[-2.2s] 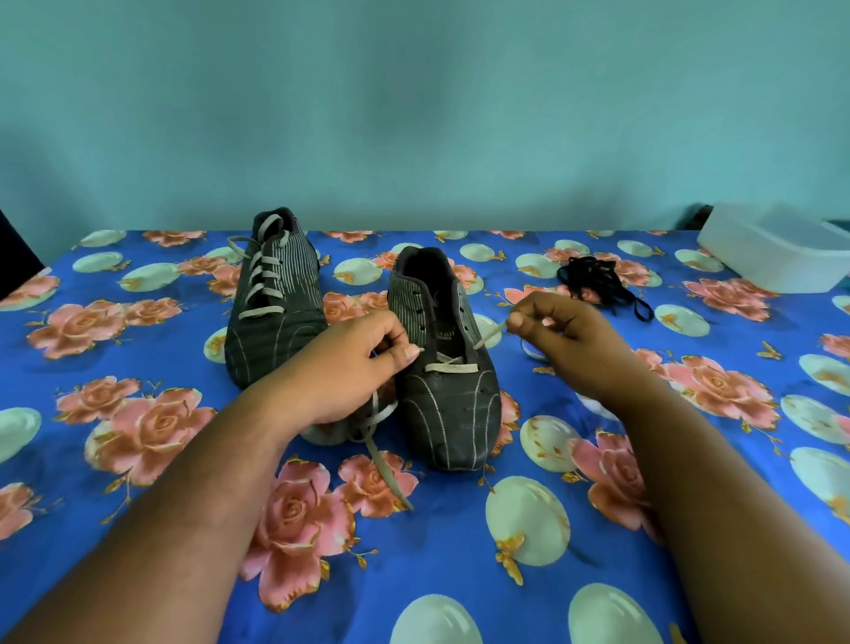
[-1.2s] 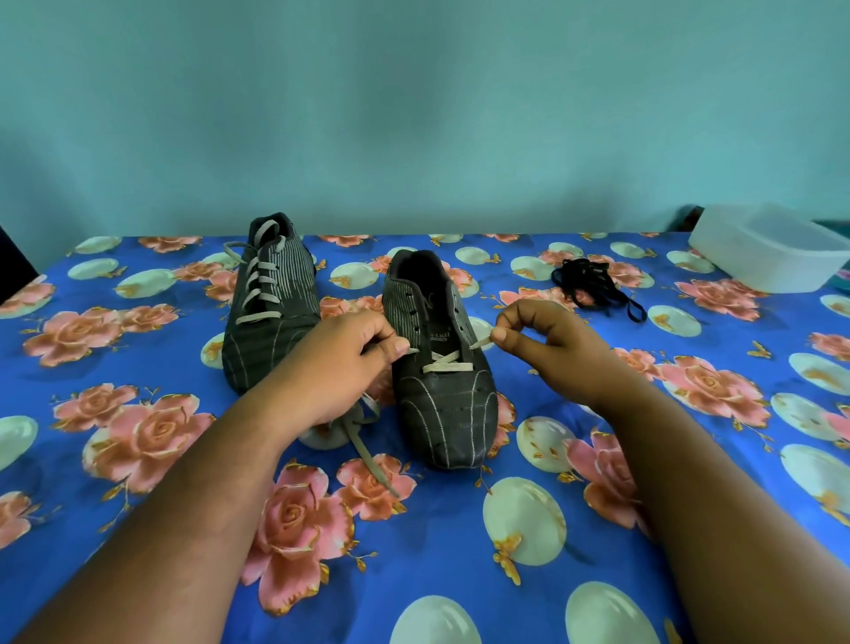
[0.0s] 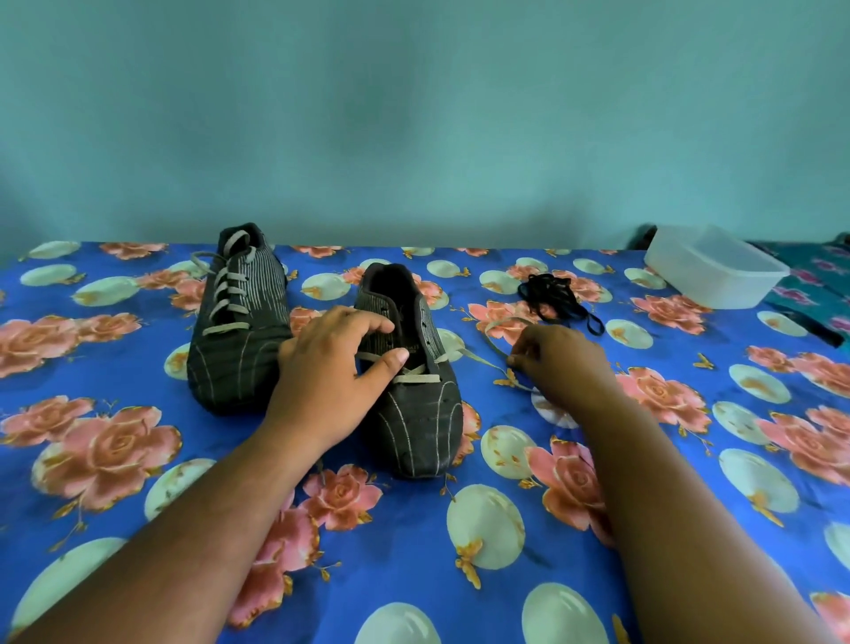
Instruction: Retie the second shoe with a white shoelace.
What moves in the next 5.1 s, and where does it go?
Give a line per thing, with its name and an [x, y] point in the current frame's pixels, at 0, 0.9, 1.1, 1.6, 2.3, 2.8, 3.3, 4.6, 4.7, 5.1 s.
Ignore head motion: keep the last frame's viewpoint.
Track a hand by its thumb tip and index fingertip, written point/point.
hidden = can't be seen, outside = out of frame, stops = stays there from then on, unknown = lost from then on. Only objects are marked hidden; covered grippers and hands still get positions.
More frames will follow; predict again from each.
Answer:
black shoe with white stitching: [412, 374] [412, 375] [413, 377] [426, 395] stops
white shoelace: [420, 376] [425, 376] [425, 378] [438, 398] [432, 400] [424, 398] [410, 377] stops
left hand: [403, 349]/[390, 326] [414, 355]/[377, 315] [408, 357]/[377, 322] [420, 374]/[388, 339] [415, 357]/[393, 330] [394, 354]/[403, 349] [334, 297]/[337, 314] [362, 317]/[346, 313] [391, 335]/[379, 331] [346, 309]/[336, 323]
right hand: [511, 359]/[518, 360] [489, 356]/[492, 355] [452, 351]/[463, 334] [480, 319]/[480, 328] [423, 355]/[420, 363] [415, 356]/[410, 356] [445, 336]/[422, 327] [440, 346]/[423, 336] [440, 345]/[423, 334] [452, 336]/[426, 332]

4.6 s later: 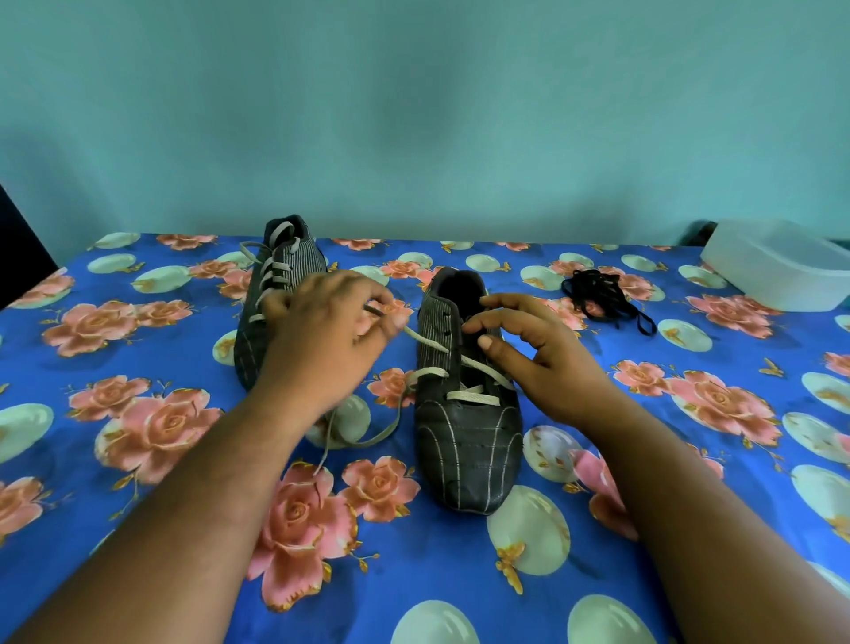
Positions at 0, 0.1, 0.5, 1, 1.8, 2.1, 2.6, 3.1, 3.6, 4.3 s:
white shoelace: [448, 374] [450, 375] [447, 373] [456, 376] [454, 377] [455, 378] [457, 379] [451, 378] [450, 378] [427, 377]
left hand: [404, 308]/[387, 304] [433, 327]/[421, 323] [388, 299]/[377, 313] [434, 339]/[427, 332] [425, 322]/[414, 323] [427, 334]/[417, 342] [437, 338]/[421, 342] [409, 335]/[398, 345] [423, 340]/[411, 340] [436, 347]/[439, 323]
right hand: [482, 340]/[465, 329] [482, 339]/[466, 327] [495, 330]/[468, 326] [487, 336]/[466, 328] [498, 320]/[477, 314] [484, 338]/[468, 317] [477, 346]/[467, 304] [476, 347]/[471, 319] [484, 335]/[476, 308] [440, 385]/[439, 357]

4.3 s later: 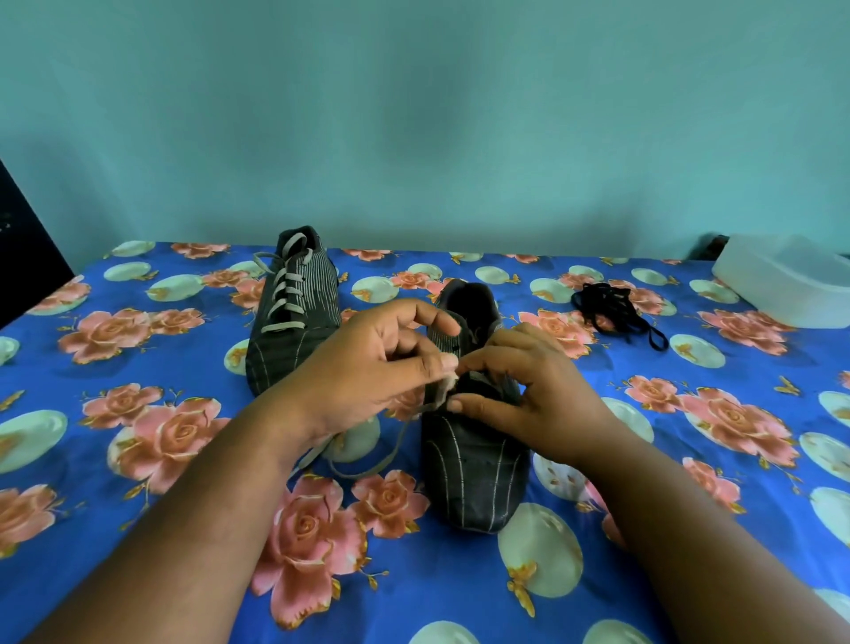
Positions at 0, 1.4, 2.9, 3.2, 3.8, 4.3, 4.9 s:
white shoelace: [438, 390] [485, 370] [478, 371] [483, 379] [488, 381] [455, 364] [470, 369]
left hand: [448, 361]/[451, 337] [461, 346]/[462, 353] [457, 339]/[456, 315] [482, 354]/[474, 365] [491, 354]/[491, 325] [393, 305]/[391, 317] [439, 320]/[432, 334]
right hand: [452, 398]/[450, 371] [541, 358]/[561, 342] [516, 332]/[515, 369] [497, 351]/[498, 374] [501, 348]/[504, 372] [532, 313]/[526, 340] [518, 324]/[507, 347]

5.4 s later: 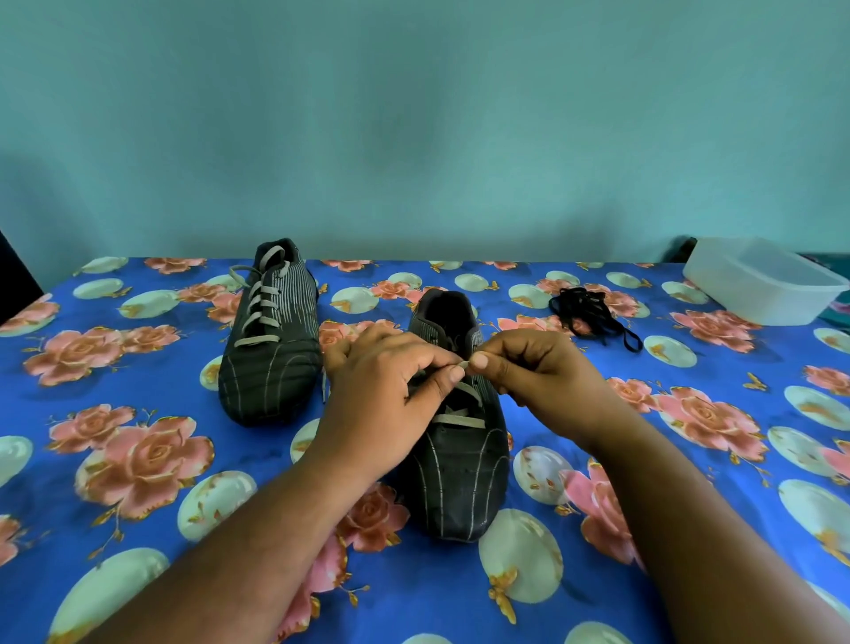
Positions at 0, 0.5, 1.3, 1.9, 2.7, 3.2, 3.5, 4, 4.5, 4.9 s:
left hand: [460, 361]/[459, 366] [461, 367]/[456, 370] [450, 374]/[448, 376] [457, 379]/[456, 380] [463, 376]/[462, 371] [448, 392]/[435, 328] [456, 419]/[436, 330] [461, 422]/[440, 330] [459, 423]/[429, 329] [453, 413]/[421, 360]
right hand: [474, 361]/[473, 375] [489, 342]/[461, 340] [491, 357]/[486, 347] [487, 358]/[480, 343] [518, 343]/[514, 357] [493, 360]/[497, 359] [495, 370]/[499, 374] [516, 338]/[521, 333] [534, 332]/[541, 347] [499, 357]/[500, 351]

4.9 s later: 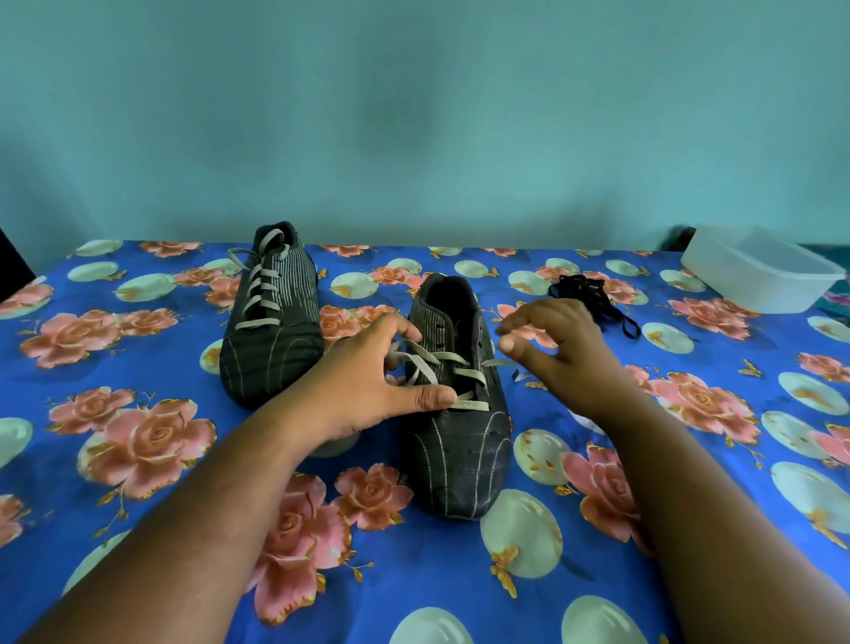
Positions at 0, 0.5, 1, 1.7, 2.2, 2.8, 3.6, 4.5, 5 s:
black shoe with white stitching: [456, 398] [459, 396] [459, 396] [492, 386] [493, 387] [450, 396] stops
white shoelace: [452, 370] [441, 359] [445, 365] [468, 354] [485, 362] [443, 366] [453, 372] stops
left hand: [456, 395]/[423, 343] [384, 315]/[396, 315] [439, 375]/[418, 375] [386, 320]/[391, 348] [450, 362]/[443, 337] [423, 347]/[417, 318] [426, 367]/[408, 368] [416, 351]/[409, 371] [409, 351]/[412, 363]
right hand: [501, 341]/[502, 335] [495, 355]/[504, 362] [499, 347]/[505, 357] [526, 324]/[528, 340] [512, 327]/[519, 342] [471, 359]/[486, 343] [528, 339]/[536, 345] [497, 351]/[500, 360] [502, 350]/[500, 355]

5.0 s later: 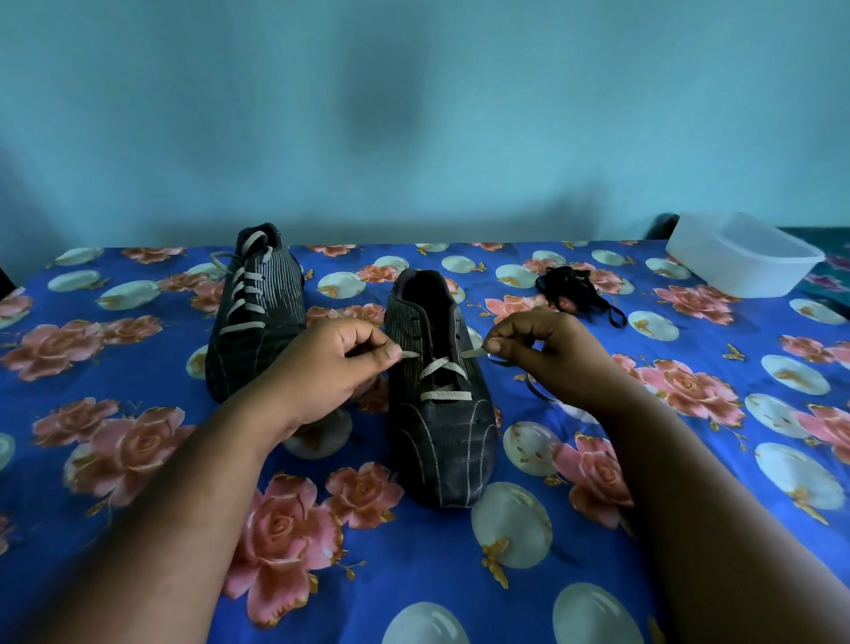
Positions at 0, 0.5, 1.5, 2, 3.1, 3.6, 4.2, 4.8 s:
black shoe with white stitching: [437, 390] [437, 390] [443, 387] [444, 395] [452, 404] stops
white shoelace: [444, 367] [448, 367] [457, 364] [448, 369] [451, 383] [450, 371] [433, 363] [443, 367]
left hand: [396, 349]/[399, 361] [398, 355]/[399, 369] [395, 327]/[419, 285] [407, 335]/[419, 308] [421, 354]/[423, 322] [401, 337]/[406, 343] [323, 287]/[329, 290] [388, 311]/[385, 319]
right hand: [489, 344]/[488, 349] [500, 333]/[503, 344] [538, 323]/[547, 331] [457, 335]/[454, 338] [443, 352]/[435, 347] [486, 314]/[454, 306] [472, 330]/[458, 315] [472, 328]/[458, 313]

